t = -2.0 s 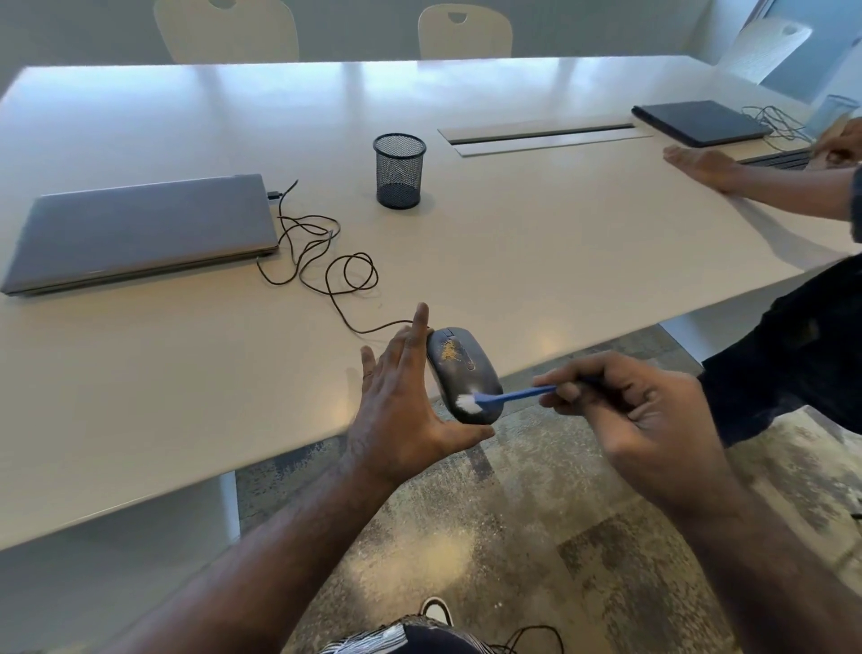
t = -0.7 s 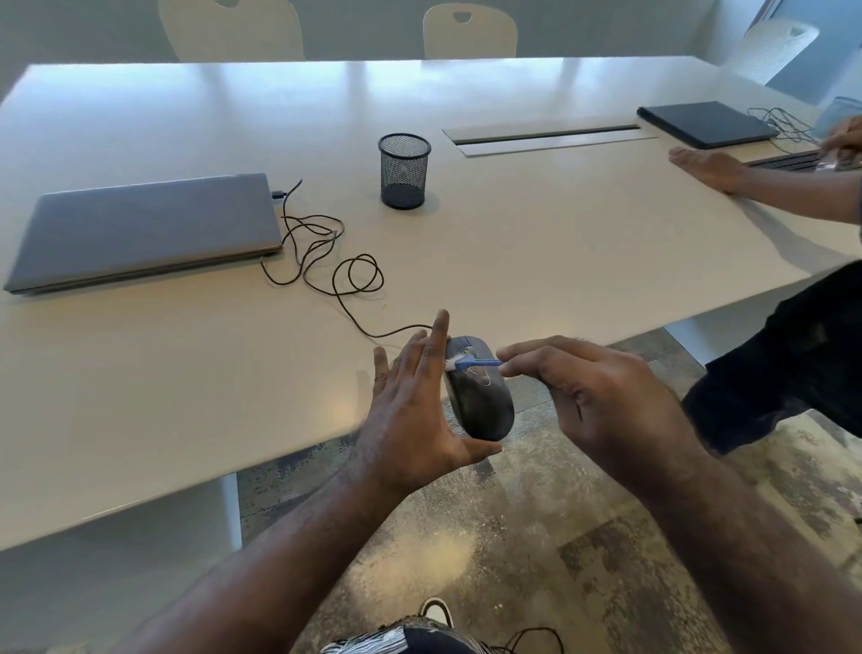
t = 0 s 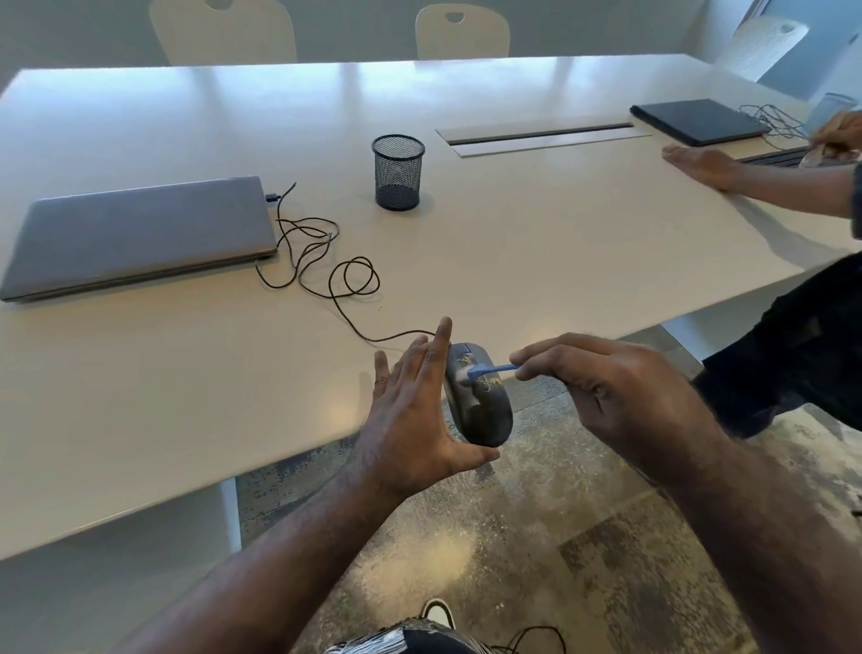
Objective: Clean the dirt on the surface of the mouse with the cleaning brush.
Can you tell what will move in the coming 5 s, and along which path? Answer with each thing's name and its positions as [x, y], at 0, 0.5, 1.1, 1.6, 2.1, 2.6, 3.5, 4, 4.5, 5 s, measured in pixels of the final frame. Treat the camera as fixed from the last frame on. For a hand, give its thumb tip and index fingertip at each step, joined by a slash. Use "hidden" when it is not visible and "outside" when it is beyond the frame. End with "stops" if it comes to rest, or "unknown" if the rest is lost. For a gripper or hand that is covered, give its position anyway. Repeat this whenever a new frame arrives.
blue cleaning brush: [509, 368] [519, 377] [536, 367] [509, 349] [494, 346] [495, 362] [521, 380] [528, 384] [534, 378] [530, 357]
left hand: [504, 455]/[438, 310] [500, 449]/[432, 308] [502, 455]/[436, 313] [506, 464]/[446, 317] [503, 464]/[451, 320] [505, 462]/[446, 317] [500, 460]/[438, 319] [497, 458]/[430, 319] [497, 444]/[421, 313] [496, 444]/[417, 312]
right hand: [553, 377]/[520, 372] [562, 384]/[531, 379] [581, 365]/[548, 354] [552, 353]/[517, 337] [540, 354]/[503, 342] [542, 369]/[503, 360] [559, 376]/[527, 367] [570, 382]/[538, 373] [577, 387]/[549, 377] [571, 366]/[544, 348]

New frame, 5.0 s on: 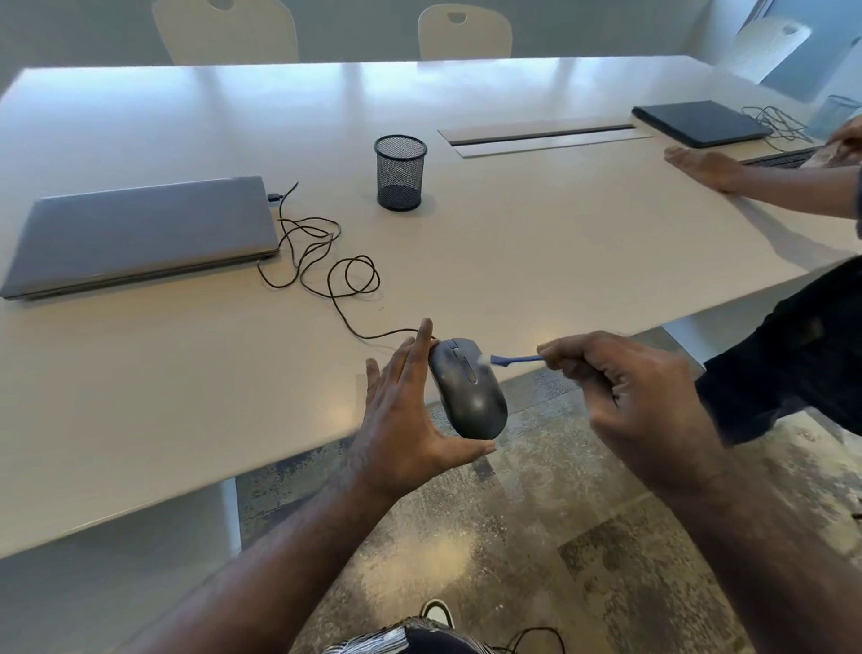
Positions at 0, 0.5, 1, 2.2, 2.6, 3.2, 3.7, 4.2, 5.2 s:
dark grey wired mouse: [467, 388] [466, 384] [456, 375] [478, 401] [475, 398] [461, 379] [458, 378] [473, 392] [479, 403]
blue cleaning brush: [532, 359] [533, 357] [531, 376] [485, 373] [485, 379] [544, 387] [540, 367] [510, 357] [503, 350]
left hand: [497, 445]/[419, 313] [495, 440]/[415, 311] [490, 426]/[404, 306] [505, 465]/[438, 319] [503, 458]/[432, 316] [492, 435]/[408, 301] [492, 433]/[406, 304] [499, 453]/[431, 309] [503, 465]/[441, 318]
right hand: [573, 368]/[546, 350] [574, 364]/[548, 349] [570, 381]/[547, 366] [534, 393]/[493, 379] [533, 396]/[495, 382] [585, 393]/[555, 375] [583, 371]/[554, 355] [554, 362]/[522, 349] [545, 346]/[510, 340]

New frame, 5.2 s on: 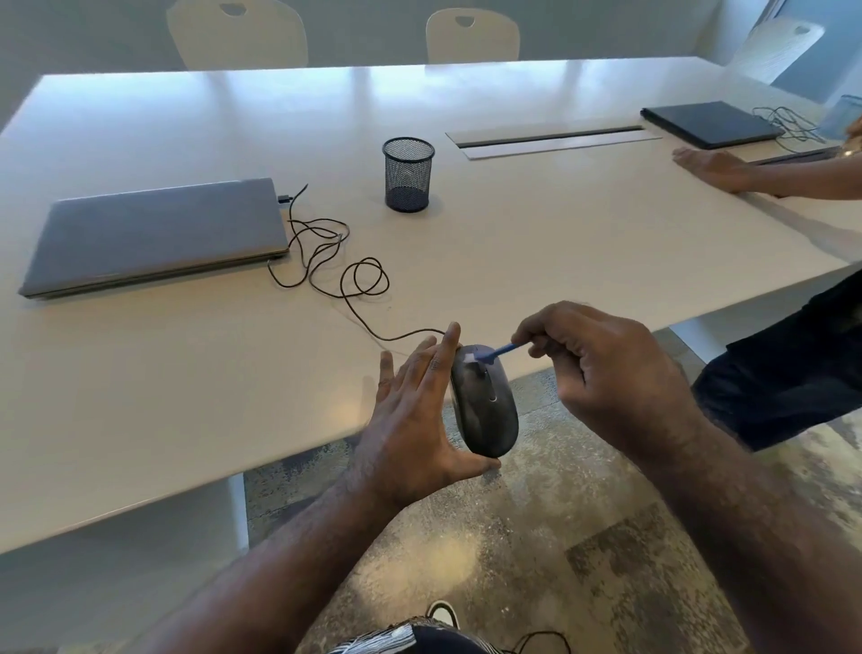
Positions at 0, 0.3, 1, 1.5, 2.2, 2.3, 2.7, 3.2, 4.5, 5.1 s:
dark grey wired mouse: [485, 401] [485, 403] [481, 398] [474, 388] [467, 384] [464, 381] [467, 384] [461, 378] [479, 392] [475, 398]
blue cleaning brush: [509, 348] [496, 344] [511, 339] [526, 358] [521, 367] [516, 394] [507, 416] [542, 398] [518, 326] [500, 359]
left hand: [509, 463]/[448, 317] [509, 465]/[449, 317] [508, 461]/[443, 315] [500, 447]/[428, 308] [494, 439]/[419, 306] [495, 438]/[416, 305] [498, 441]/[419, 307] [495, 434]/[408, 302] [505, 455]/[433, 312] [501, 462]/[433, 312]
right hand: [551, 345]/[517, 338] [538, 346]/[502, 337] [560, 342]/[523, 331] [573, 350]/[538, 346] [571, 364]/[536, 361] [567, 387]/[530, 383] [559, 409]/[518, 405] [578, 389]/[549, 381] [551, 332]/[523, 320] [533, 350]/[509, 347]

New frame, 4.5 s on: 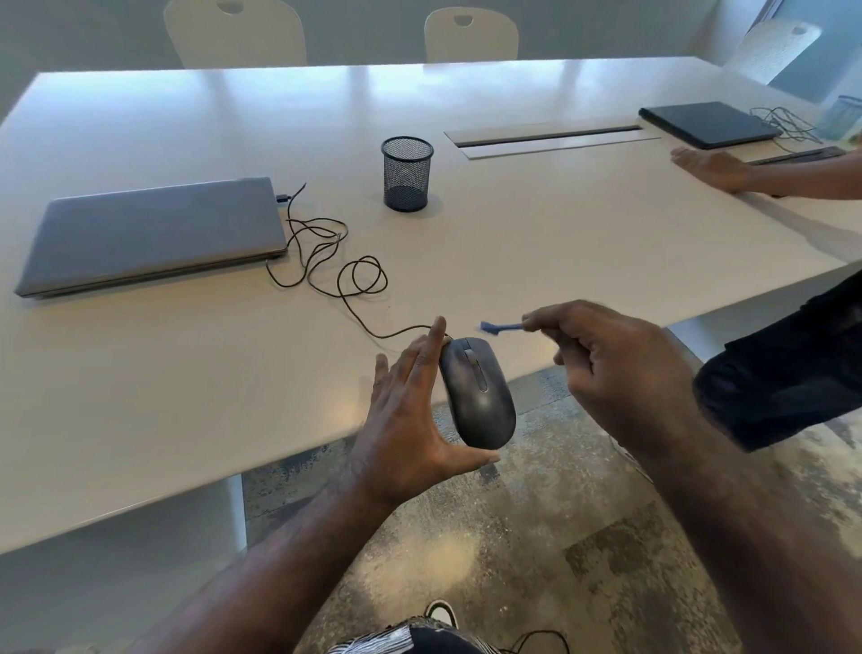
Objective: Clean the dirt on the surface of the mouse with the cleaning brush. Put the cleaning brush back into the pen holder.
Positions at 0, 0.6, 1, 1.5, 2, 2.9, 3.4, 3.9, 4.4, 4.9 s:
dark grey wired mouse: [478, 392] [475, 397] [472, 399] [448, 375] [430, 355] [408, 315] [408, 316] [403, 320] stops
blue cleaning brush: [517, 326] [499, 359] [474, 381] [531, 399] [527, 299] [426, 270] [422, 272] [417, 276] [443, 248] [434, 162]
left hand: [505, 455]/[432, 312] [501, 462]/[432, 312] [499, 464]/[431, 315] [477, 434]/[397, 298] [461, 411]/[382, 279] [431, 358]/[361, 252] [426, 354]/[358, 253] [420, 356]/[357, 258] [360, 312]/[312, 260] [268, 306]/[234, 274]
right hand: [551, 333]/[523, 320] [533, 351]/[508, 347] [520, 375]/[484, 366] [555, 380]/[522, 364] [568, 315]/[550, 303] [451, 286]/[445, 278] [447, 286]/[441, 278] [439, 287]/[433, 280] [467, 258]/[474, 253] [463, 159]/[457, 153]

